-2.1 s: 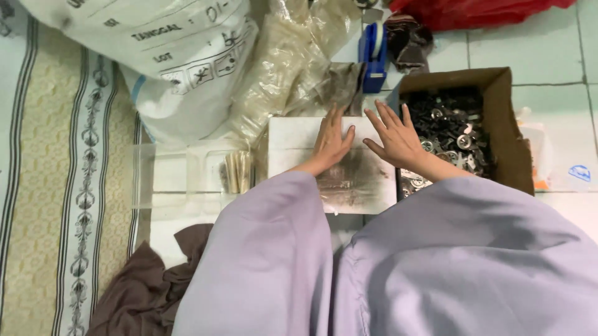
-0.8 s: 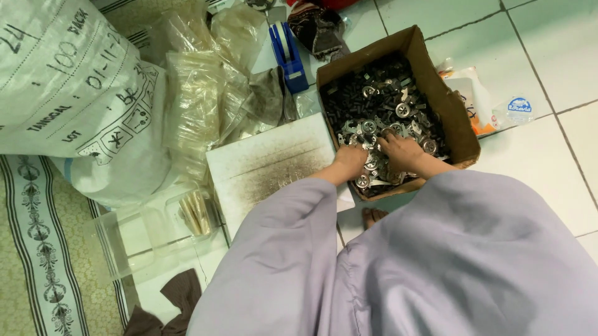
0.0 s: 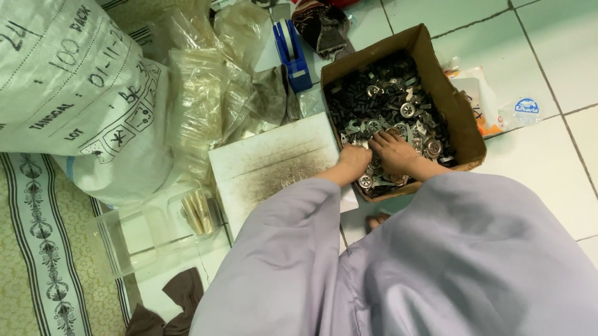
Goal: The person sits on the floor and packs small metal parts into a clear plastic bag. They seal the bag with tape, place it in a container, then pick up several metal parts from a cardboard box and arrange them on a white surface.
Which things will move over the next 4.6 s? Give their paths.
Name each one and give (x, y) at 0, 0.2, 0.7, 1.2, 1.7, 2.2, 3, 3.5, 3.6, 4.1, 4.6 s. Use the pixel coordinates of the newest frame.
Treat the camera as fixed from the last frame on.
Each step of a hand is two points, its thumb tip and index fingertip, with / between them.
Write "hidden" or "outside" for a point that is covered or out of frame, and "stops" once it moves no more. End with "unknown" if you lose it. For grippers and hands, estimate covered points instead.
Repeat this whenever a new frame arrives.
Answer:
round silver metal disc: hidden hidden hidden (353, 117) (313, 128) stops
left hand: (363, 159)/(364, 159) (363, 158)/(365, 159) (365, 156)/(368, 152) (351, 122)/(352, 114) (307, 128)/(305, 124) (309, 139)/(308, 131) (378, 144)/(377, 128) (369, 147)/(366, 142) (368, 147)/(365, 141) (367, 143)/(365, 136) (369, 143)/(369, 125)
right hand: (383, 160)/(370, 141) (381, 156)/(375, 144) (382, 148)/(378, 145) (353, 120)/(359, 114) (316, 129)/(319, 126) (316, 132)/(313, 120) (381, 148)/(372, 124) (379, 145)/(372, 128) (381, 149)/(373, 128) (374, 149)/(373, 130) (377, 142)/(374, 132)

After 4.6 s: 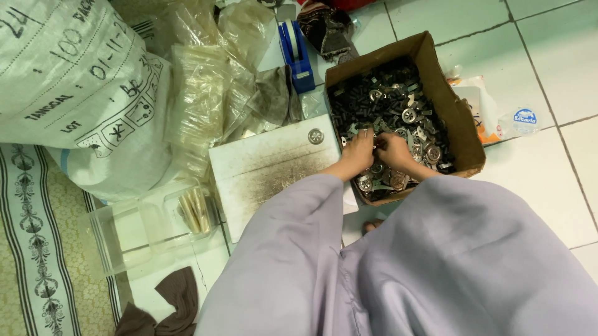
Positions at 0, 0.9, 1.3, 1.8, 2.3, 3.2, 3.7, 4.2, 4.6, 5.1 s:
round silver metal disc: (376, 143) (301, 142) (304, 142) (301, 139) (303, 134) stops
left hand: (369, 151)/(370, 134) (292, 150)/(297, 146) (308, 167)/(307, 151) (311, 161)/(307, 145) (370, 151)/(370, 138) (372, 163)/(375, 156) (378, 139)/(378, 134) (377, 145)/(375, 134) (376, 147)/(374, 139) (384, 145)/(383, 142)
right hand: (377, 151)/(375, 141) (306, 148)/(301, 148) (319, 161)/(312, 146) (314, 168)/(310, 143) (386, 145)/(387, 130) (393, 163)/(388, 151) (398, 139)/(400, 129) (387, 154)/(388, 133) (385, 163)/(385, 141) (391, 147)/(390, 145)

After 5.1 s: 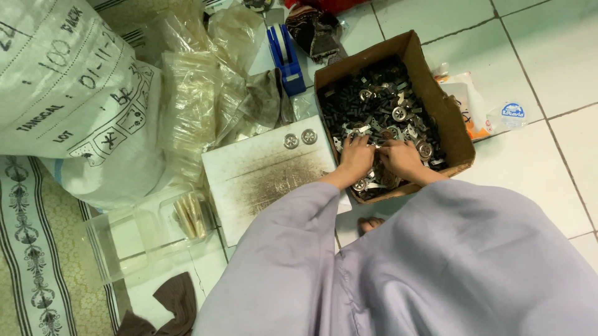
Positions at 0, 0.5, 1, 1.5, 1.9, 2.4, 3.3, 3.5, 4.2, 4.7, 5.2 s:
round silver metal disc: (376, 147) (365, 131) (295, 151) (275, 151) (272, 153) (276, 151) stops
round silver metal disc: hidden hidden hidden hidden hidden hidden hidden (376, 158) (381, 133) (340, 131) (278, 160)
left hand: (373, 152)/(373, 149) (362, 134)/(364, 130) (287, 152)/(287, 148) (268, 159)/(267, 150) (278, 175)/(275, 157) (286, 168)/(280, 151) (374, 178)/(373, 165) (368, 178)/(370, 169) (377, 137)/(372, 130) (336, 137)/(332, 130) (266, 167)/(265, 160)
right hand: (380, 155)/(379, 152) (363, 134)/(365, 130) (300, 155)/(297, 149) (280, 157)/(279, 151) (287, 172)/(286, 153) (289, 172)/(282, 145) (386, 190)/(380, 162) (387, 176)/(383, 161) (385, 137)/(383, 133) (339, 142)/(346, 125) (290, 188)/(280, 173)

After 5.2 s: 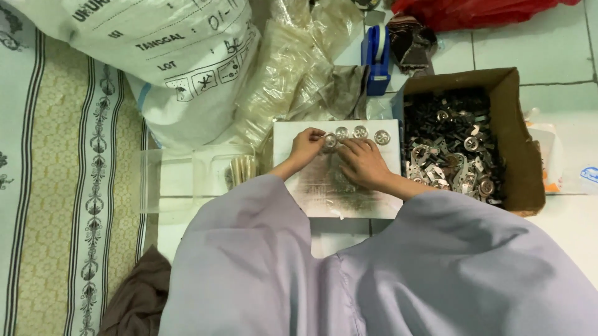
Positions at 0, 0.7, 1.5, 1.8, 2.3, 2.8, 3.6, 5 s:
round silver metal disc: (331, 141) (370, 153) (371, 148) (374, 143) stops
round silver metal disc: hidden hidden hidden hidden hidden (424, 168) (433, 145) (359, 139)
left hand: (324, 141)/(324, 134) (366, 155)/(370, 146) (367, 160)/(365, 136) (367, 159)/(366, 135) (405, 165)/(410, 142) (420, 188)/(418, 179) (441, 145)/(441, 139) (359, 169)/(360, 141)
right hand: (342, 167)/(338, 149) (372, 174)/(371, 156) (368, 169)/(371, 143) (367, 167)/(371, 140) (419, 157)/(430, 134) (424, 194)/(427, 170) (443, 144)/(444, 144) (371, 158)/(365, 141)

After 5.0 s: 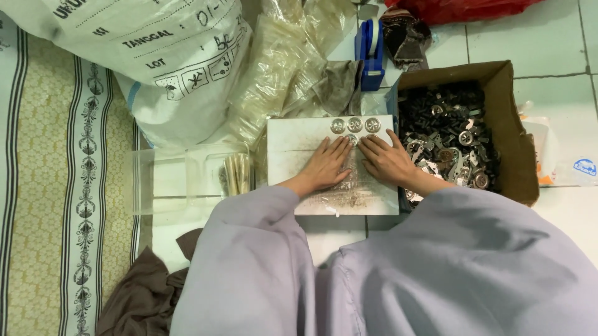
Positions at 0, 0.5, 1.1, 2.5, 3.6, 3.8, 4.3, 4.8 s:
round silver metal disc: hidden hidden hidden hidden (435, 150) (434, 144) (436, 138) (437, 138)
left hand: (351, 172)/(352, 143) (351, 171)/(353, 143) (368, 158)/(367, 137) (413, 186)/(412, 161) (408, 157)/(411, 147) (429, 155)/(428, 144) (434, 137)/(429, 138) (436, 138)/(431, 138)
right hand: (363, 161)/(357, 144) (361, 161)/(358, 140) (376, 155)/(377, 133) (428, 171)/(436, 156) (439, 150)/(438, 148) (442, 142)/(439, 147) (440, 141)/(442, 131) (434, 145)/(437, 134)

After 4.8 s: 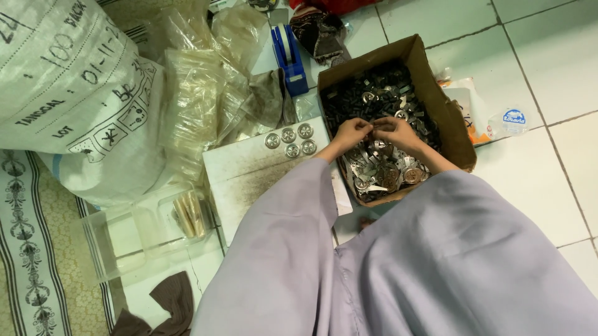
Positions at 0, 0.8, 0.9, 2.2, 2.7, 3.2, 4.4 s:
round silver metal disc: (373, 125) (363, 120) (348, 124) (275, 157) (277, 150) (276, 147) hidden
left hand: (371, 126)/(369, 126) (359, 122)/(362, 112) (344, 123)/(343, 117) (278, 176)/(278, 161) (276, 150)/(272, 135) (276, 151)/(273, 135) (302, 137)/(296, 123)
right hand: (370, 134)/(372, 121) (363, 116)/(360, 126) (346, 115)/(347, 127) (298, 171)/(288, 155) (300, 139)/(295, 123) (287, 148)/(284, 128) (325, 125)/(326, 108)

